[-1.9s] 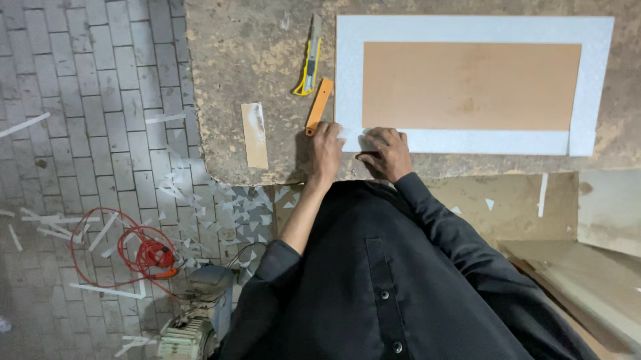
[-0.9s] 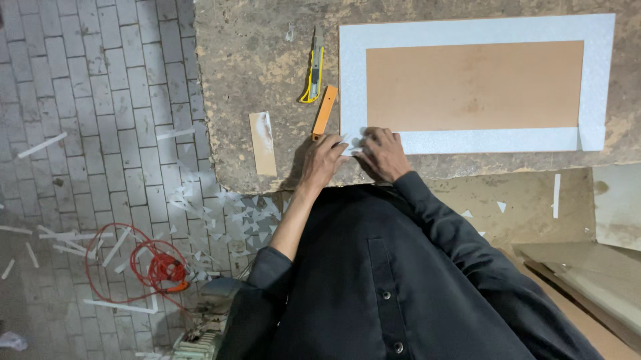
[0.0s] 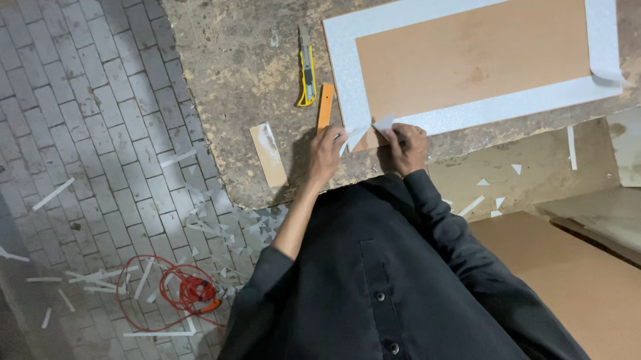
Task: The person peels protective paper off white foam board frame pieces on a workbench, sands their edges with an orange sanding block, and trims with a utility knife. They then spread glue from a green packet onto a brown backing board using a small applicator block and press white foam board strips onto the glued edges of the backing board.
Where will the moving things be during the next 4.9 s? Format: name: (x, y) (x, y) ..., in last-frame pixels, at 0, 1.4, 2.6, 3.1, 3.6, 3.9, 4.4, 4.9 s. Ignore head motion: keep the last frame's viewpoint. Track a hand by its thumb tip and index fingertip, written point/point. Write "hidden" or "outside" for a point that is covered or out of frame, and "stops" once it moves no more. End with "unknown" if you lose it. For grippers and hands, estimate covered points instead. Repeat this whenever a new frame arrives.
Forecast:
left hand: (344, 135)/(343, 133) (238, 161)/(244, 139) (326, 144)/(350, 135) (336, 145)/(356, 135) (343, 155)/(355, 139) (338, 159)/(350, 148) (328, 162)/(349, 145) (328, 158)/(354, 141)
right hand: (387, 132)/(393, 129) (376, 148)/(381, 150) (373, 146)/(375, 145) (379, 149)/(381, 147) stops

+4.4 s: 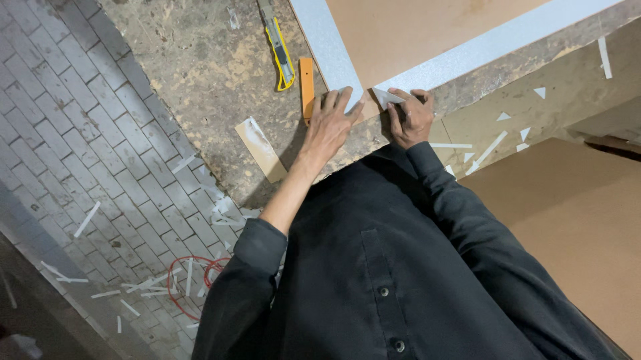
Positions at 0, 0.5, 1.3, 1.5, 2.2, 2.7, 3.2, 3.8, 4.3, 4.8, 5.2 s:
orange sanding block: (307, 89) (307, 89) (307, 89) (307, 89) (307, 89) (307, 89) (313, 75) (422, 74) (396, 80) (388, 94) (362, 94)
left hand: (340, 125)/(358, 103) (340, 121)/(362, 97) (331, 140)/(353, 121) (330, 136)/(351, 119) (350, 120)/(363, 94) (339, 148)/(358, 116) (324, 93)/(302, 72) (417, 91)/(408, 66) (399, 94)/(385, 75) (392, 104)/(376, 89) (366, 106)/(358, 100)
right hand: (391, 102)/(394, 100) (389, 103)/(392, 98) (386, 106)/(389, 103) (386, 104)/(389, 103) (385, 102)/(389, 100) (386, 103)/(389, 99) (366, 130)/(359, 116) (446, 75)/(440, 62) (435, 84)/(428, 71) (438, 87)/(430, 73) outside

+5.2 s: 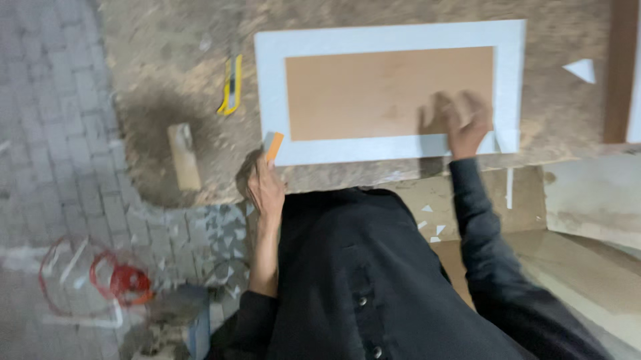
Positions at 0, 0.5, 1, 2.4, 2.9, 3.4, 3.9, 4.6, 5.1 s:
brown board with white border: (391, 93) (384, 93) (414, 120) (276, 62) (262, 79) (235, 80) (213, 83) (197, 86) (197, 86)
orange sanding block: (272, 150) (278, 149) (232, 133) (300, 177) (275, 168) (238, 168) stops
yellow utility knife: (231, 80) (231, 80) (231, 80) (231, 80) (231, 80) (231, 80) (231, 80) (231, 80) (194, 75)
left hand: (272, 161)/(266, 153) (275, 159)/(270, 148) (231, 143)/(232, 136) (280, 174)/(279, 161) (247, 163)/(241, 135) (244, 163)/(239, 135) (242, 163)/(235, 135) (243, 163)/(237, 135) (204, 96)/(175, 70)
right hand: (448, 105)/(466, 93) (507, 70)/(508, 89) (545, 147)/(539, 138) (313, 172)/(334, 160) (265, 191)/(299, 151) (235, 192)/(264, 151) (234, 193)/(261, 153) (234, 193)/(259, 154) (238, 196)/(266, 152)

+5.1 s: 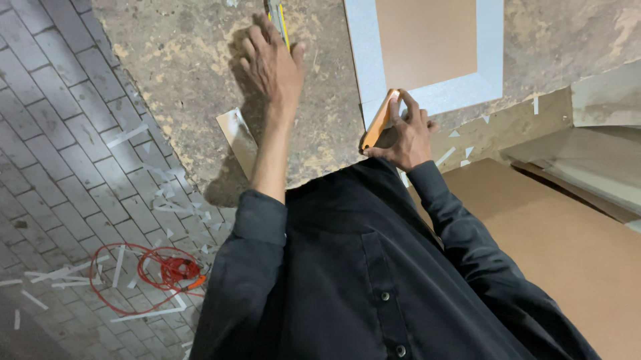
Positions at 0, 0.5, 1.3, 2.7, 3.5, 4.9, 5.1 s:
orange sanding block: (380, 121) (385, 109) (372, 103) (319, 127) stops
yellow utility knife: (278, 22) (372, 119) (353, 124) (274, 53) stops
white triangular paper offcut: hidden hidden hidden (318, 88) (321, 116) (313, 104) (313, 104)
left hand: (301, 46)/(264, 19) (366, 142)/(367, 113) (349, 146)/(353, 119) (354, 121)/(359, 93) (299, 139)/(303, 127) (246, 128)/(266, 109) (326, 119)/(354, 113)
right hand: (366, 158)/(394, 99) (368, 155)/(395, 96) (361, 150)/(385, 95) (366, 114)/(370, 92) (388, 96)/(396, 92) (387, 101)/(392, 103) (383, 101)/(390, 106)

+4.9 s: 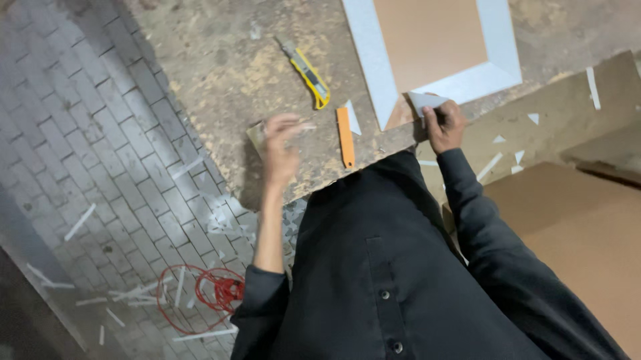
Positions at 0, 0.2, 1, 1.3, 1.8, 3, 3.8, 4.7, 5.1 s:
orange sanding block: (346, 138) (346, 138) (346, 138) (346, 138) (346, 138) (346, 138) (346, 138) (346, 138) (356, 124)
left hand: (292, 145)/(310, 126) (366, 130)/(394, 121) (376, 121)/(405, 113) (376, 114)/(400, 109) (369, 125)/(396, 115) (373, 127)/(397, 108) (373, 144)/(400, 123) (379, 136)/(403, 112) (353, 141)/(352, 105)
right hand: (427, 107)/(432, 108) (423, 107)/(431, 111) (424, 111)/(428, 113) (424, 111)/(429, 111) (424, 111)/(428, 110) (423, 113)/(427, 112) (422, 113)/(426, 110) (420, 112)/(426, 115) (405, 125)/(407, 112)

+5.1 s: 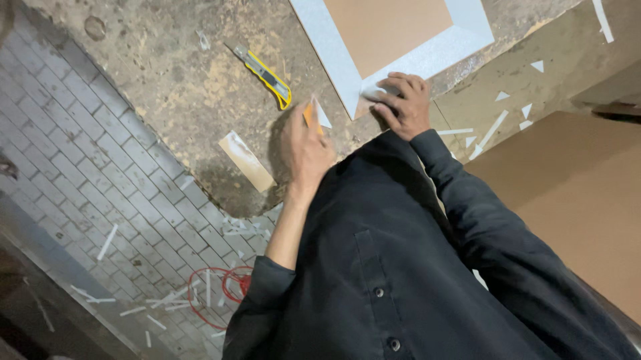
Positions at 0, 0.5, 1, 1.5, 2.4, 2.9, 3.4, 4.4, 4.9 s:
brown board with white border: (387, 20) (387, 20) (387, 20) (387, 20) outside outside outside outside outside
orange sanding block: (312, 122) (316, 117) (455, 42) (411, 66) (314, 123) (299, 125) stops
left hand: (326, 133)/(316, 98) (326, 135)/(301, 117) (433, 84)/(431, 51) (409, 94)/(393, 78) (319, 136)/(293, 132) (366, 92)/(337, 79) (372, 91)/(319, 56) outside outside
right hand: (378, 107)/(377, 94) (386, 124)/(379, 106) (457, 72)/(450, 53) (456, 77)/(448, 60) (516, 3)/outside outside outside outside outside

